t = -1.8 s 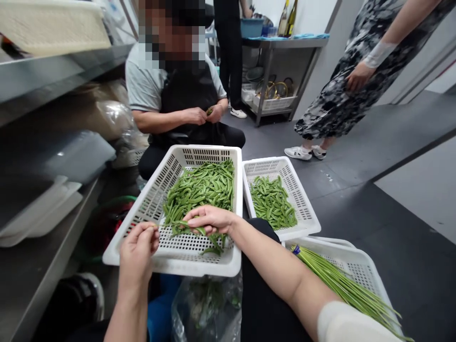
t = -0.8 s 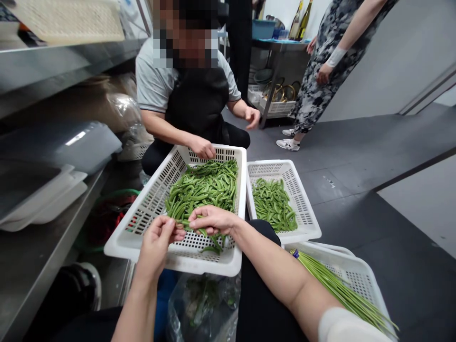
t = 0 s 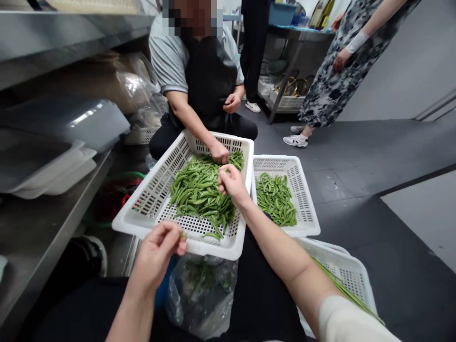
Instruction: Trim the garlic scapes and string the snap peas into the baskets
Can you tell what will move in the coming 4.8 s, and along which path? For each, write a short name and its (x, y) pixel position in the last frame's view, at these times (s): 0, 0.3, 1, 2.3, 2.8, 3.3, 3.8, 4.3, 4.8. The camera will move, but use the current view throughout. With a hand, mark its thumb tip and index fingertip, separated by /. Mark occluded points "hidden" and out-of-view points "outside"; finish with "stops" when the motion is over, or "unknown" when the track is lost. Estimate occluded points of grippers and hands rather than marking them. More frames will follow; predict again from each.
green snap pea pod: hidden hidden (199, 208) (190, 205) hidden hidden hidden hidden hidden
green snap pea pod: hidden hidden hidden hidden hidden (198, 223) (195, 224) (189, 225) (211, 196)
left hand: (187, 229)/(182, 238) (191, 278)/(197, 270) (190, 224)/(190, 229) (180, 199)/(176, 216) (190, 284)/(194, 276) (186, 244)/(188, 245) (193, 232)/(195, 247) (176, 221)/(176, 232) (200, 212)/(188, 228)
right hand: (209, 175)/(210, 178) (210, 236)/(207, 235) (184, 213)/(194, 207) (189, 199)/(194, 204) (214, 229)/(210, 228) (196, 221)/(201, 221) (180, 220)/(187, 219) (185, 226)/(185, 227) (199, 194)/(202, 195)

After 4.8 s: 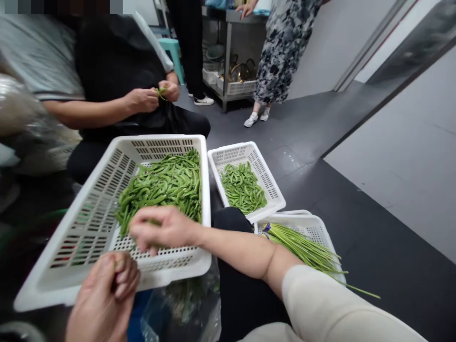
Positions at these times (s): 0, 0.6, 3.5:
left hand: (135, 252)/(124, 278) (163, 323)/(171, 299) (166, 316)/(172, 297)
right hand: (126, 229)/(133, 228) (166, 210)/(165, 208) (153, 175)/(155, 182)

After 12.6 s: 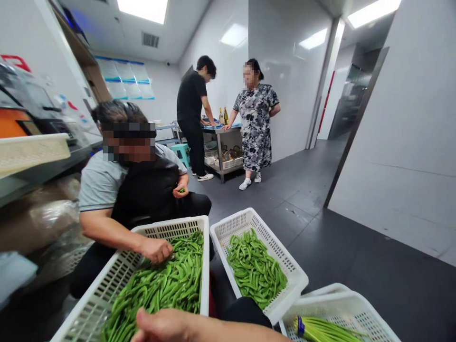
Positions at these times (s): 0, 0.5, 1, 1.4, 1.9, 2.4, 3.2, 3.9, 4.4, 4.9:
handful of green snap peas: hidden hidden hidden hidden outside outside outside (163, 317) hidden hidden

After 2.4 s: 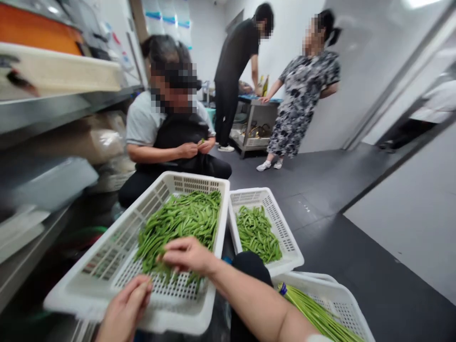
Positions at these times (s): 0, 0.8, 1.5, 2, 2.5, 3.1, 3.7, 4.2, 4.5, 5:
handful of green snap peas: (162, 254) (185, 285) (194, 237) hidden hidden (192, 230) (181, 266) (178, 249) (177, 242) (179, 259)
left hand: (153, 286)/(153, 290) (163, 289)/(162, 310) (162, 328)/outside outside (153, 294)/(154, 309) (155, 290)/(155, 275) (159, 272)/(157, 293) outside outside (167, 286)/(172, 297)
right hand: (162, 257)/(159, 259) (162, 278)/(178, 289) (185, 224)/(184, 230) (179, 254)/(178, 254) (157, 294)/(165, 292) (171, 244)/(179, 239) (155, 292)/(166, 283) (179, 260)/(178, 260) (169, 256)/(174, 252) (157, 261)/(170, 261)

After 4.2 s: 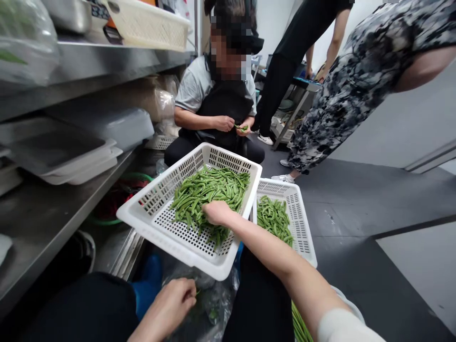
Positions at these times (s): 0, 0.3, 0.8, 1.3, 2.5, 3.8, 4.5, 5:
handful of green snap peas: (212, 208) (209, 203) (213, 216) (217, 223) hidden (223, 221) (215, 223) (215, 247)
left hand: (190, 301)/(194, 308) (197, 287)/(199, 295) (203, 233)/(205, 243) (185, 222)/(183, 235) unknown
right hand: (207, 219)/(206, 218) (201, 212)/(205, 210) (198, 211)/(205, 215) (208, 221)/(208, 220) (200, 233)/(200, 236) (208, 221)/(204, 219) (203, 217)/(205, 216) (196, 239)/(197, 242)

